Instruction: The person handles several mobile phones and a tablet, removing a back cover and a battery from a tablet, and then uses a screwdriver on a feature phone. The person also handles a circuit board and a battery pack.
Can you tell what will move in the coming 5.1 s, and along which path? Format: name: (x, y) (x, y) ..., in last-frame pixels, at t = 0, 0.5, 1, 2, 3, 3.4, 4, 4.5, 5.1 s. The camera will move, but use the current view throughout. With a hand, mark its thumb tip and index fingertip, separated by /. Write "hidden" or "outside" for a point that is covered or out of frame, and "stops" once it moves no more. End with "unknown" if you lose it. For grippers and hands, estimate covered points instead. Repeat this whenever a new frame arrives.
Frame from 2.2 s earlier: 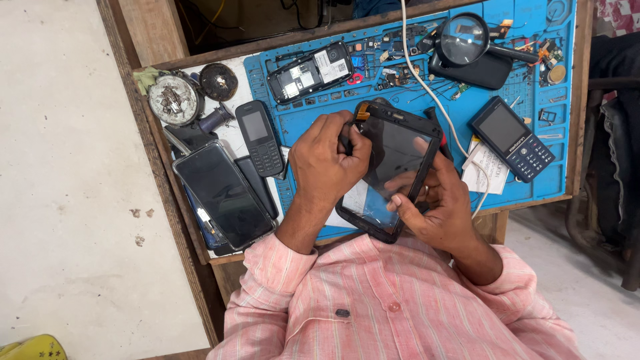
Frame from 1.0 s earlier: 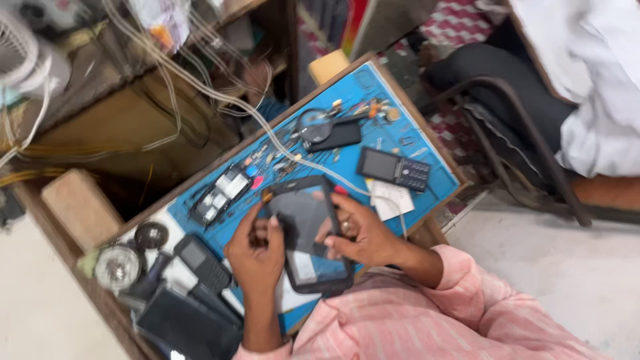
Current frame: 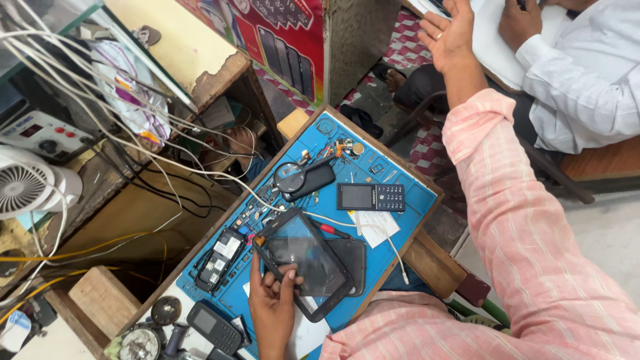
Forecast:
tablet front frame with clear touch glass: (303, 263) (301, 267) (294, 262) (295, 265) (291, 262) (292, 261) (289, 260) (280, 254) (174, 330)
blue circuit board: hidden hidden hidden hidden hidden hidden (427, 56) (367, 123) (329, 201)
blue circuit board: hidden hidden hidden hidden hidden hidden hidden (363, 152) (334, 238)
left hand: (290, 273)/(255, 250) (277, 277)/(246, 257) (279, 277)/(242, 261) (283, 281)/(243, 262) (282, 283)/(239, 263) (283, 280)/(241, 262) (279, 278)/(240, 259) (274, 276)/(235, 260) outside
right hand: outside outside (412, 17)/(400, 25) (405, 63)/(396, 67) (411, 62)/(399, 63) (419, 60)/(412, 66) (421, 61)/(435, 52) (375, 143)/(373, 130) (343, 214)/(321, 195)

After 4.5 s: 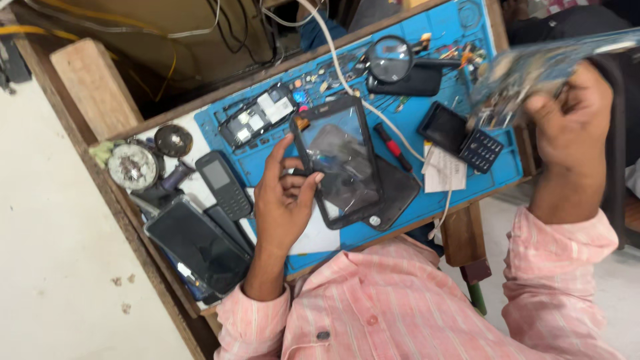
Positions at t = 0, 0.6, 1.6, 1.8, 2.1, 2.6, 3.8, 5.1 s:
tablet front frame with clear touch glass: (338, 160) (195, 174) (314, 180) (313, 179) (313, 177) (314, 179) (280, 161) (182, 173)
blue circuit board: (540, 70) (415, 134) (415, 168) (426, 164) (426, 165) (437, 157) (438, 139) (489, 111)
blue circuit board: (500, 103) (392, 174) (390, 199) (396, 197) (397, 196) (406, 188) (406, 173) (443, 160)
left hand: (318, 178)/(287, 137) (187, 206)/(123, 196) (291, 197)/(261, 157) (290, 195)/(261, 155) (294, 195)/(261, 155) (293, 194)/(261, 154) (267, 188)/(206, 157) (173, 203)/(111, 192)
right hand: (531, 101)/(536, 84) (420, 156)/(409, 122) (415, 189)/(414, 145) (427, 179)/(425, 137) (426, 179)/(426, 137) (439, 172)/(440, 131) (442, 155)/(449, 117) (492, 131)/(504, 85)

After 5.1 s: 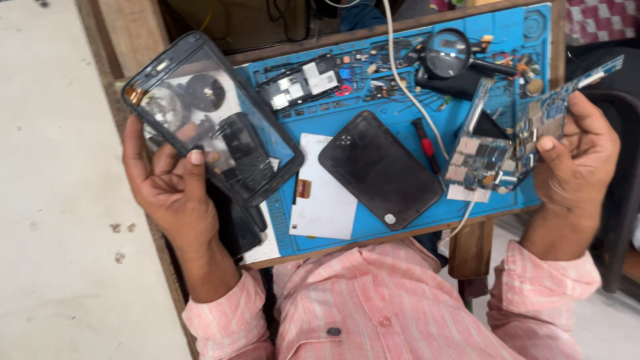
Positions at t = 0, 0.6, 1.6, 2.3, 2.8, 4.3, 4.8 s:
tablet front frame with clear touch glass: (213, 118) (227, 125) (263, 136) (323, 148) (279, 160) (370, 172) (256, 148)
black tablet back cover: (380, 170) (380, 170) (380, 170) (380, 170) (380, 170) (380, 170) (302, 196)
blue circuit board: (545, 120) (499, 153) (440, 148) (465, 122) (500, 127) (454, 186) (503, 176)
blue circuit board: (482, 163) (462, 192) (421, 196) (421, 196) (421, 196) (434, 204) (461, 198)
left hand: (198, 147)/(134, 121) (207, 148)/(158, 119) (239, 152)/(202, 115) (304, 168)/(272, 126) (253, 166)/(228, 127) (348, 177)/(332, 131) (230, 162)/(224, 132)
right hand: (544, 141)/(566, 96) (505, 163)/(513, 126) (455, 164)/(461, 121) (474, 144)/(478, 129) (502, 148)/(519, 124) (445, 218)/(479, 173) (490, 198)/(498, 169)

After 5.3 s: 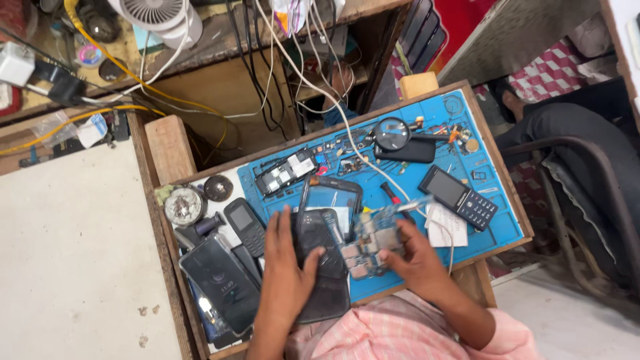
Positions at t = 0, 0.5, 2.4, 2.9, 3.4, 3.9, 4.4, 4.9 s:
tablet front frame with clear touch glass: (330, 222) (315, 229) hidden hidden (290, 205) (282, 193) (281, 195) (281, 209)
black tablet back cover: (320, 265) (306, 254) hidden hidden hidden (301, 244) (310, 236) (314, 246)
blue circuit board: (382, 232) (363, 248) (606, 63) (624, 10) outside hidden hidden hidden
blue circuit board: (362, 256) (338, 270) (577, 64) (605, 11) outside hidden hidden hidden
white tablet display panel: (330, 215) (330, 215) (330, 215) (330, 215) (330, 215) (330, 215) (354, 190) (367, 193)
left hand: (317, 248)/(283, 208) (293, 251)/(262, 216) unknown
right hand: (380, 253)/(380, 224) (365, 263)/(364, 234) (607, 61)/(627, 58) (622, 13)/outside (619, 4)/outside (399, 223)/(395, 187) (381, 212)/(376, 195) (391, 213)/(387, 192)

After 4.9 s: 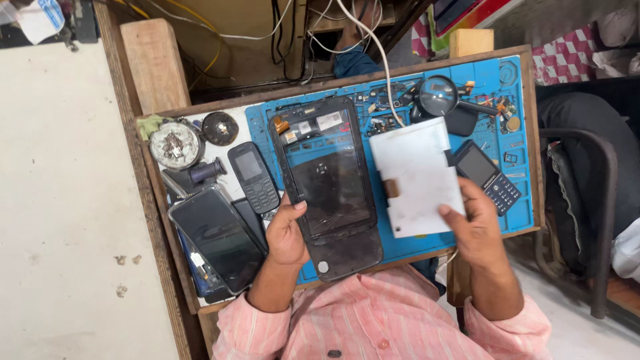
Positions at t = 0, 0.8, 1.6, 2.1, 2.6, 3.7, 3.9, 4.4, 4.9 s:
tablet front frame with clear touch glass: (323, 172) (336, 181) (330, 203) (318, 200) (322, 198) (361, 190) (363, 195) (360, 196) (358, 200)
black tablet back cover: (336, 215) (345, 218) (320, 202) (314, 199) (319, 200) (361, 194) (364, 190) (361, 187) (359, 193)
white tablet display panel: (418, 178) (389, 182) stops
left hand: (301, 206)/(316, 173) (317, 203)/(327, 159) (280, 205)/(284, 154) (291, 208)/(278, 155) (309, 206)/(285, 154) (303, 197)/(291, 169) (321, 206)/(314, 180) (331, 212)/(322, 191) (319, 214)/(317, 193)
right hand: (438, 206)/(437, 182) (368, 208)/(381, 185) (356, 253)/(352, 221) (324, 257)/(326, 204) (328, 257)/(331, 203) (426, 189)/(425, 175) (425, 193)/(430, 176) (413, 197)/(422, 187) (403, 215)/(415, 207)

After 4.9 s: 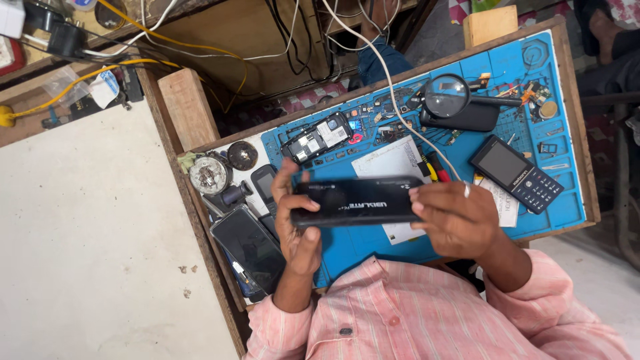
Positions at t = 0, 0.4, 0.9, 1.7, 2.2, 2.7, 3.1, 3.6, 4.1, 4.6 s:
tablet front frame with clear touch glass: (357, 208) (371, 187) (389, 199) (397, 212) (396, 222) (378, 205) (369, 199) (399, 170) (372, 182) (381, 186)
black tablet back cover: (357, 201) (372, 184) (389, 201) (397, 213) (396, 224) (377, 209) (368, 203) (398, 173) (371, 185) (381, 188)
left hand: (315, 227)/(315, 206) (324, 213)/(288, 163) (340, 215)/(328, 188) (350, 220)/(348, 210) (363, 230)/(362, 217) (309, 210)/(310, 195) (303, 204)/(308, 194) (355, 216)/(346, 186) (347, 212)/(324, 186) (357, 211)/(335, 178)
right hand: (411, 215)/(419, 208) (424, 217)/(442, 191) (452, 200)/(452, 180) (433, 218)/(436, 200) (431, 230)/(436, 216) (446, 216)/(450, 197) (433, 215)/(436, 192) (456, 195)/(446, 178) (419, 220)/(422, 191) (398, 216)/(405, 185)

